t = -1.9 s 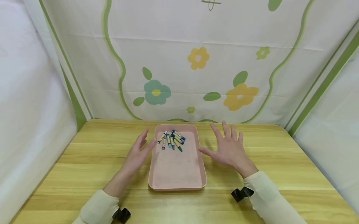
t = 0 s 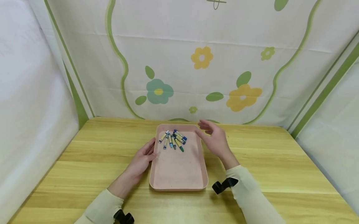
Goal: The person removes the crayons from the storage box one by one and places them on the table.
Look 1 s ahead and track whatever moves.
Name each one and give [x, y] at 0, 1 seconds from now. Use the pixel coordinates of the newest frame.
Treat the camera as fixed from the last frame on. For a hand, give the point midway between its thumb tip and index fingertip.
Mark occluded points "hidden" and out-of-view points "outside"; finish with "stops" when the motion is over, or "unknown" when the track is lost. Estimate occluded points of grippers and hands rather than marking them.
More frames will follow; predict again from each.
right hand: [197, 125] [182, 123]

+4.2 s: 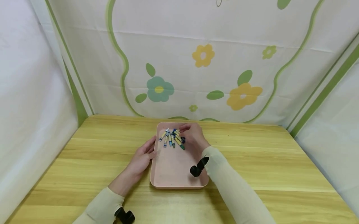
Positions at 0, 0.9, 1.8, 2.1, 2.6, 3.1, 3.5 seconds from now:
blue crayon with yellow wrapper: [180, 134] [179, 134] [179, 133] [178, 131] [181, 127] [192, 125] [201, 126]
right hand: [178, 132] [177, 134] [176, 131] [176, 130] [179, 125] [190, 124] [199, 123]

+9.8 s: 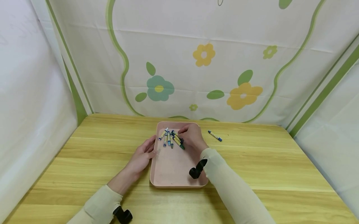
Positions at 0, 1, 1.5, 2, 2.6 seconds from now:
gray-blue crayon with yellow wrapper: [178, 136] [178, 135] [180, 130] [187, 128] [197, 126]
right hand: [177, 135] [176, 136] [179, 130] [186, 129] [195, 127]

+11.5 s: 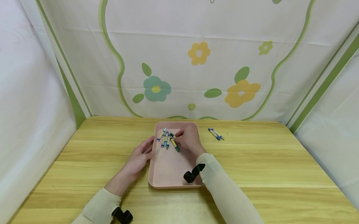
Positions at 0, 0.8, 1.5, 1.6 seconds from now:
dark green crayon with yellow wrapper: [176, 139] [175, 133] [179, 129] hidden
right hand: [174, 139] [175, 136] [178, 129] unknown

